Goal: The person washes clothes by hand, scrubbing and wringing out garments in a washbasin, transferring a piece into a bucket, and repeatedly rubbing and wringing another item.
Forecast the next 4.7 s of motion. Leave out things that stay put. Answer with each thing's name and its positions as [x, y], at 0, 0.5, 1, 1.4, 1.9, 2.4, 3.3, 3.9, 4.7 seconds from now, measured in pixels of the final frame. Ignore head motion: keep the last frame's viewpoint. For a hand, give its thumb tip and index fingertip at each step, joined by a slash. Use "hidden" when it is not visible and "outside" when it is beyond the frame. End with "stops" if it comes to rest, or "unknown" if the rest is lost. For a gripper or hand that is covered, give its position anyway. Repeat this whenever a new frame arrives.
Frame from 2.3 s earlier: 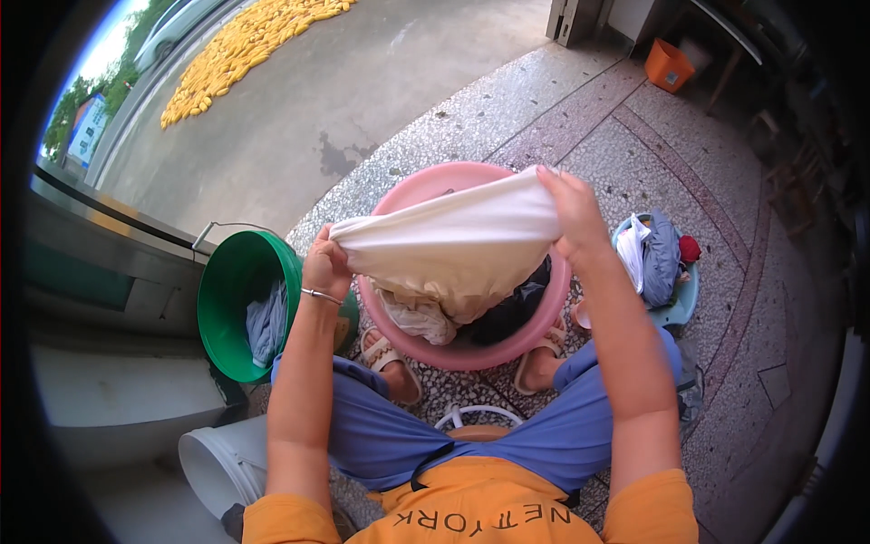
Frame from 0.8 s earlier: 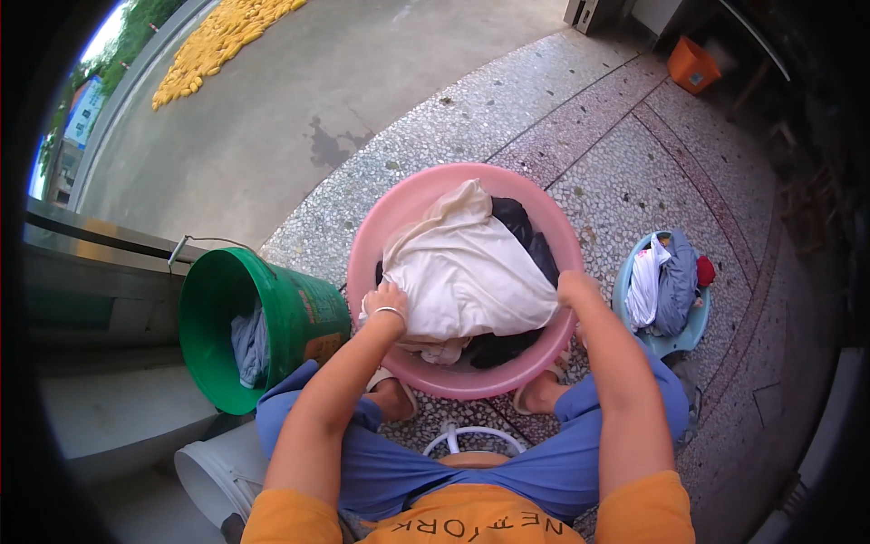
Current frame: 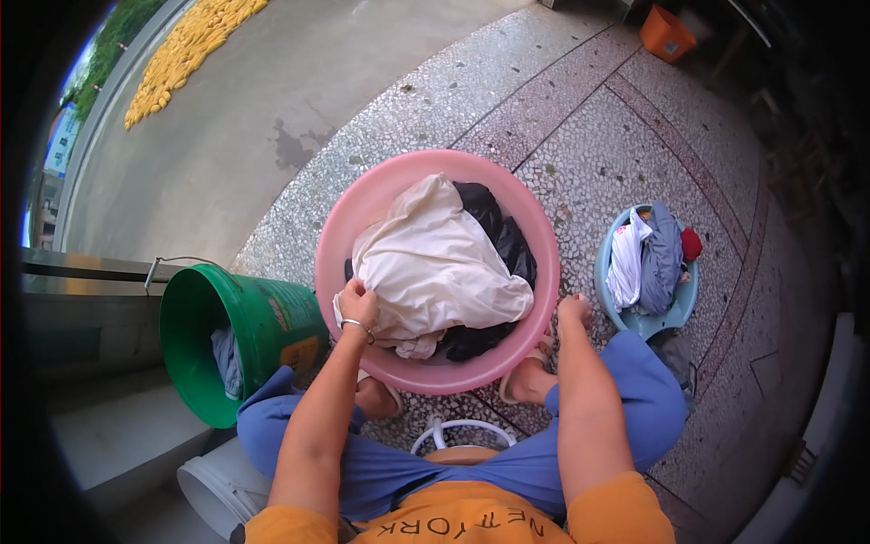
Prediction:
white garment: [435, 269] [441, 268] [430, 269] [438, 267] [421, 287] [421, 285] [434, 303] [446, 291] [477, 274]
left hand: [369, 294]/[369, 288] [378, 292]/[375, 291] [377, 292]/[380, 295] [382, 275]/[389, 277] [384, 331]/[393, 338] [373, 331]/[387, 334] [420, 346]/[419, 353] [397, 332]/[405, 334] [410, 273]/[419, 279]
right hand: [576, 298]/[580, 303] [570, 319]/[572, 317] [560, 308]/[559, 306] [580, 283]/[576, 291] [451, 304]/[456, 305] [412, 316]/[416, 316] [528, 293]/[530, 291] [412, 341]/[410, 317] [530, 288]/[532, 290]

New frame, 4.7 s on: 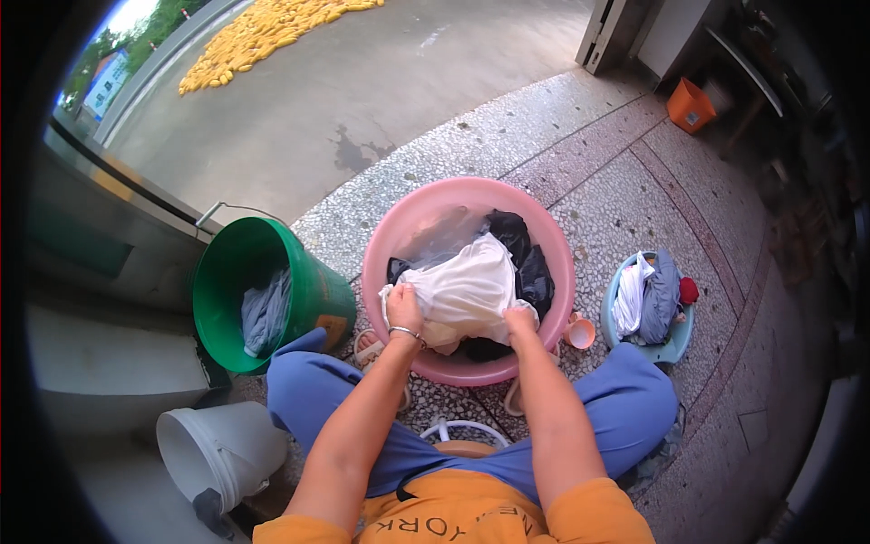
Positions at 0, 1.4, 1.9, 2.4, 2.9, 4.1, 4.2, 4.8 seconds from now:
white garment: [459, 292] [386, 321] [376, 323] [406, 331] [373, 326] [417, 326] [424, 325] [376, 325]
left hand: [407, 281]/[413, 289] [426, 305]/[433, 308] [413, 301]/[426, 314] [398, 297]/[405, 302] [402, 309]/[412, 319] [390, 302]/[398, 309] [394, 295]/[401, 294] [386, 332]/[391, 338]
right hand: [503, 310]/[504, 312] [420, 300]/[431, 308] [405, 309]/[412, 319] [457, 322]/[455, 327] [376, 366]/[379, 353] [464, 293]/[466, 304] [480, 298]/[476, 304] [382, 340]/[390, 342]

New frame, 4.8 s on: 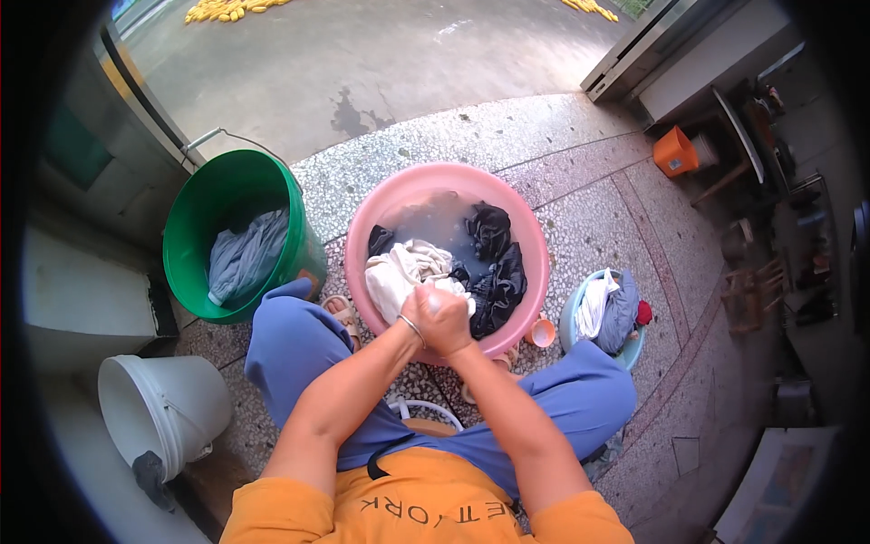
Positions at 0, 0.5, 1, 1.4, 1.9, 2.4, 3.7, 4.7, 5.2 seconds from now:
white garment: [411, 280] [427, 287] [429, 301] [478, 242] [444, 280] [428, 274] [432, 285] [444, 280] [436, 285]
left hand: [414, 291]/[420, 297] [468, 305]/[476, 313] [422, 338]/[412, 315] [440, 263]/[436, 257] [431, 274]/[418, 268] [429, 275]/[443, 278] [422, 305]/[414, 299] [440, 284]/[440, 278] [434, 282]/[434, 270]
right hand: [416, 295]/[421, 300] [474, 291]/[474, 300] [486, 317]/[489, 318] [565, 209]/[560, 201] [508, 300]/[511, 298] [414, 291]/[419, 298] [495, 303]/[495, 305] [525, 338]/[519, 343] [527, 339]/[523, 343]

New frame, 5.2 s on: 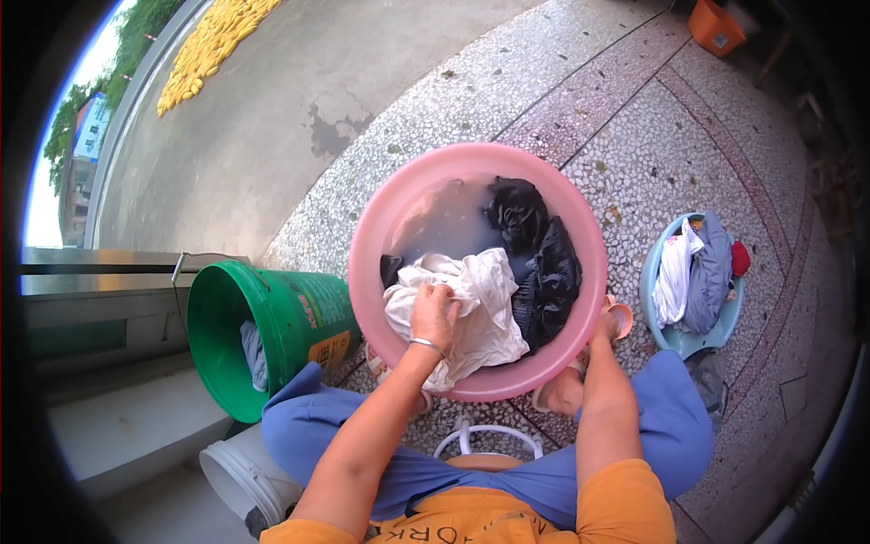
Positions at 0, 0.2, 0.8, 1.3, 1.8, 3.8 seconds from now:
white garment: [459, 310] [458, 313] [451, 310] [456, 296] [444, 310] [439, 348]
left hand: [456, 306]/[451, 293] [428, 292]/[423, 292] [398, 299]/[423, 286] [420, 326]/[442, 327] [410, 303]/[430, 317] [408, 301]/[429, 300]
right hand: [602, 315]/[599, 318] [603, 314]/[601, 320] [569, 273]/[562, 284] [431, 341]/[433, 336] [468, 315]/[458, 306] [489, 297]/[492, 316]

